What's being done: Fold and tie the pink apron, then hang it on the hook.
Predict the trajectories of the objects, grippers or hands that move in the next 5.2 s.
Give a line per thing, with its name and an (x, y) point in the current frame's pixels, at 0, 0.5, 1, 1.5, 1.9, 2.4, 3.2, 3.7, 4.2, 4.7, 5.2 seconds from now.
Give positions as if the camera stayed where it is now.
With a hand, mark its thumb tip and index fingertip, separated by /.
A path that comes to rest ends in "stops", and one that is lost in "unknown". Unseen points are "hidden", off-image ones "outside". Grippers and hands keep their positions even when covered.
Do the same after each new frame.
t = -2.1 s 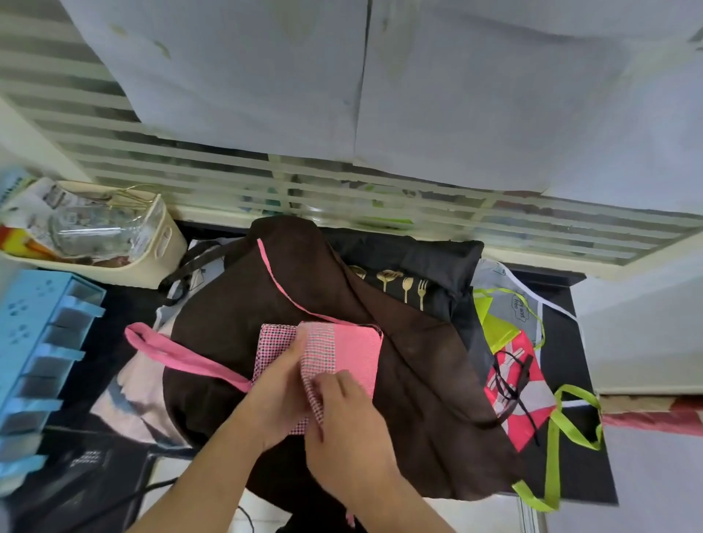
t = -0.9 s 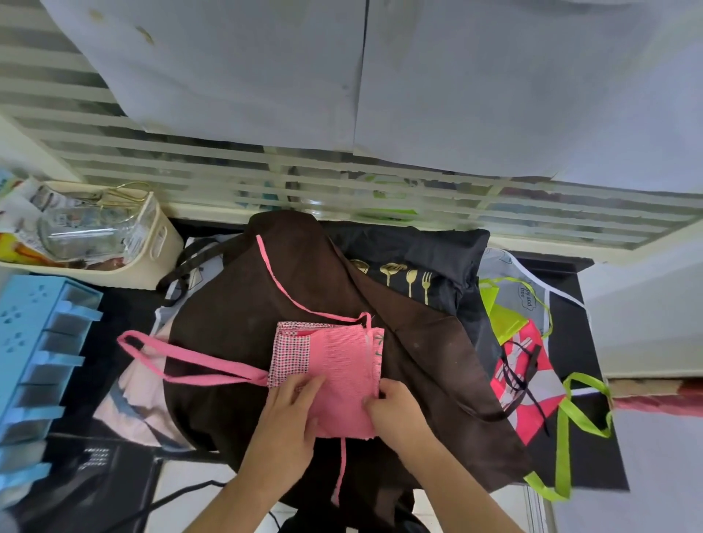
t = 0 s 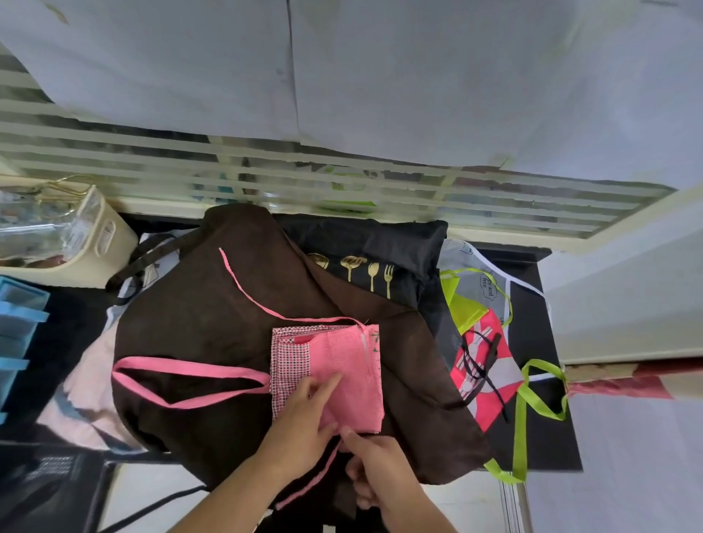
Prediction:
pink apron: (328, 377) (329, 378) (324, 374) (326, 375) (327, 374) (306, 368) (294, 368) (293, 373) (338, 368) (422, 355) (470, 347)
left hand: (336, 420)/(341, 366) (333, 417)/(334, 361) (334, 418)/(313, 334) (315, 398)/(308, 329) (329, 415)/(335, 339) (318, 359)/(324, 318) (283, 370)/(292, 350) (280, 386)/(284, 375) (333, 358)/(343, 346) (406, 340)/(426, 319) (429, 346)/(455, 294)
right hand: (342, 432)/(340, 458) (337, 445)/(336, 465) (359, 481)/(365, 492) (367, 412)/(369, 419) (362, 404)/(358, 385) (309, 410)/(317, 342) (296, 429)/(271, 393) (310, 377)/(315, 376) (354, 363)/(351, 359) (438, 354)/(416, 322) (522, 363)/(487, 292)

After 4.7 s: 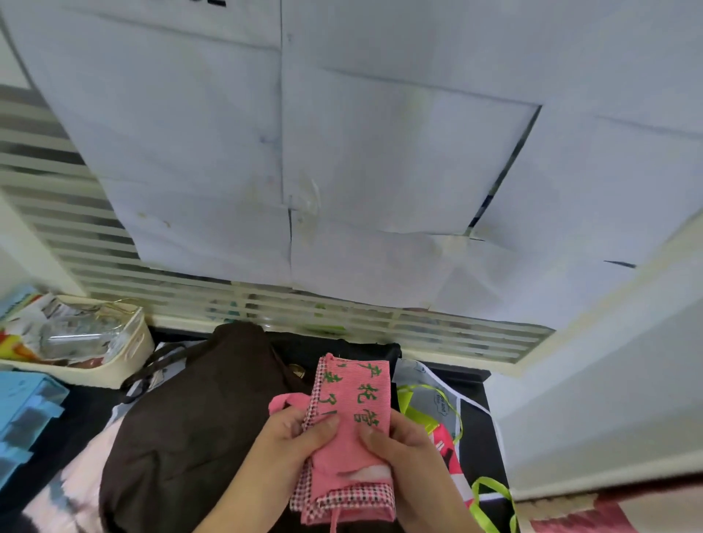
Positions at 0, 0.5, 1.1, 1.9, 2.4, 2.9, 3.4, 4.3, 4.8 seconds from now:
pink apron: (347, 436) (360, 422) (362, 455) (357, 432) (341, 391) (361, 384) (313, 360) (337, 377) (398, 494)
left hand: (337, 425)/(352, 412) (339, 421)/(358, 392) (329, 431)/(359, 421) (358, 427)/(360, 403) (335, 409)/(341, 417) (369, 398)/(372, 408) (303, 406)/(305, 370) (338, 385)/(332, 354) unknown
right hand: (357, 436)/(345, 413) (383, 431)/(368, 390) (381, 419)/(381, 432) (382, 434)/(373, 421) (331, 460)/(347, 441) (377, 447)/(402, 450) (478, 394)/(507, 435) (402, 433)/(406, 452) (398, 421)/(406, 443)

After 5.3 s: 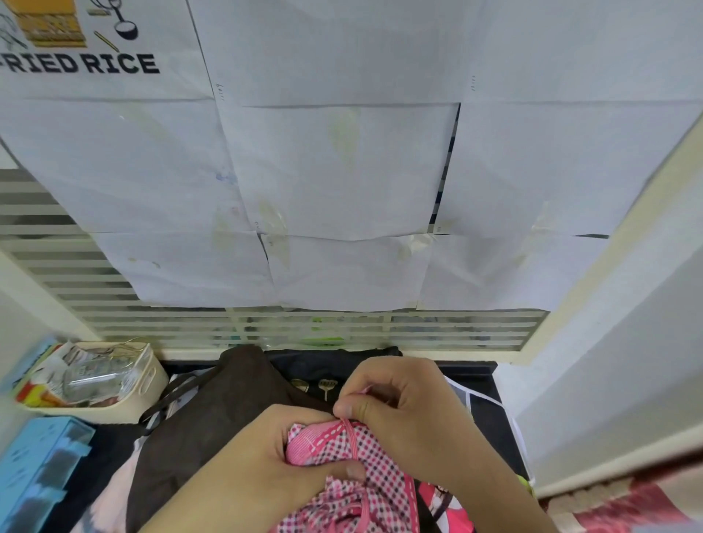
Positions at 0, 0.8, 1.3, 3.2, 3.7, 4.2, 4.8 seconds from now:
pink apron: (351, 480) (297, 381) (349, 492) (356, 500) (334, 472) (324, 464) (310, 451)
left hand: (373, 462)/(380, 445) (307, 364)/(294, 348) outside/(358, 432) unknown
right hand: (337, 400)/(336, 409) (326, 442)/(319, 473) (366, 406)/(406, 440) (320, 434)/(329, 440) (353, 398)/(323, 412) (344, 432)/(340, 431) (308, 446)/(315, 430)

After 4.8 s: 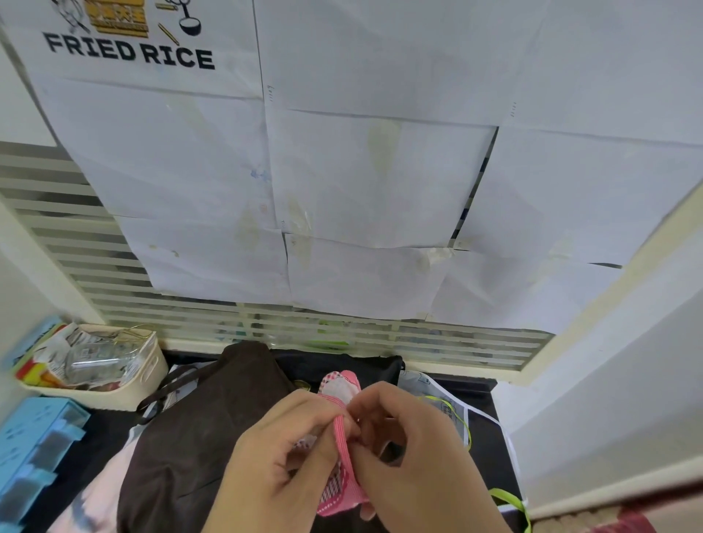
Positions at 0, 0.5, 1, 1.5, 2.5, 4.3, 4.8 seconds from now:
pink apron: (341, 451) (346, 464) (351, 472) (363, 453) (347, 463) (359, 453) (364, 454)
left hand: (346, 420)/(356, 432) (351, 432)/(361, 434) (351, 426)/(358, 428) (357, 440)/(372, 439) (346, 436)/(361, 433) unknown
right hand: (339, 445)/(346, 430) (347, 441)/(354, 441) (364, 445)/(376, 453) (380, 424)/(384, 439) (364, 446)/(359, 442) (417, 423)/(416, 429) (417, 429)/(429, 446)

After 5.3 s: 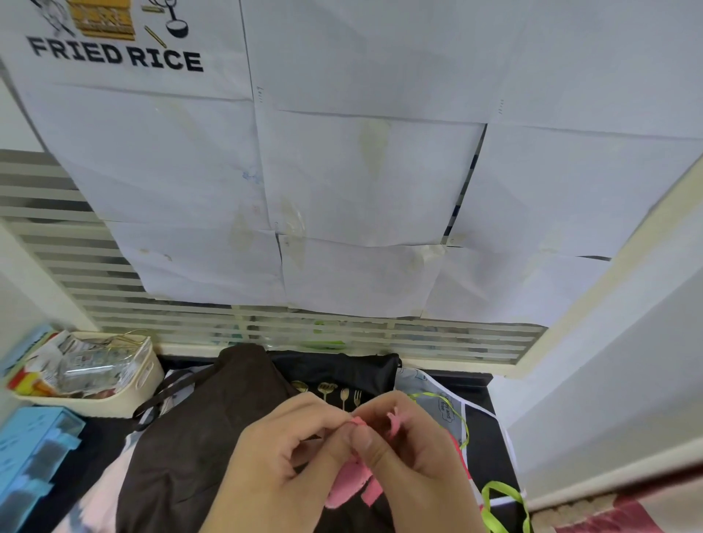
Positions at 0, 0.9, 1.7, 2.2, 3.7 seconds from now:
pink apron: (349, 475) (334, 478) (349, 442) (356, 462) (379, 476)
left hand: (366, 431)/(369, 446) (350, 430)/(345, 431) (339, 416)/(342, 414) (339, 434)/(326, 428) (374, 440)/(370, 473)
right hand: (349, 437)/(352, 440) (345, 433)/(338, 449) (390, 413)/(377, 404) (371, 441)/(374, 445) (397, 388)/(374, 398)

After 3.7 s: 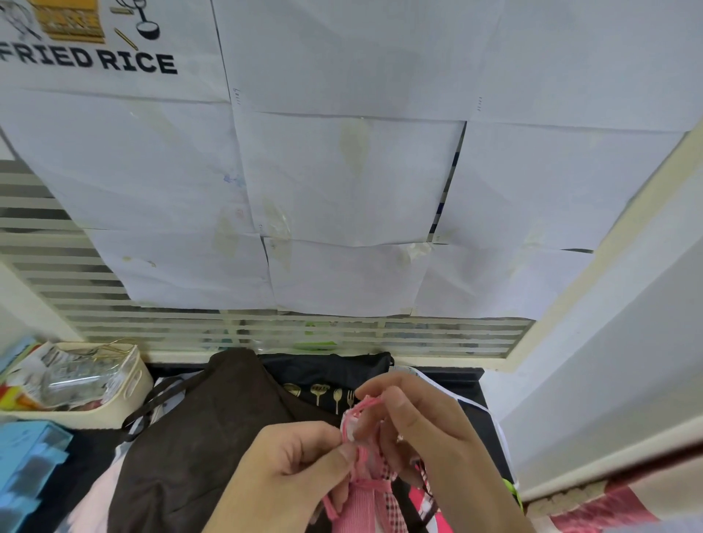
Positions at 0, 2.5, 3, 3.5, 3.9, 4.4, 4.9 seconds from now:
pink apron: (366, 478) (345, 429) (351, 441) (356, 454) (354, 453) (345, 457) (343, 446)
left hand: (361, 441)/(357, 475) (368, 467)/(381, 436) unknown
right hand: (381, 389)/(359, 400) (367, 443)/(355, 448) unknown

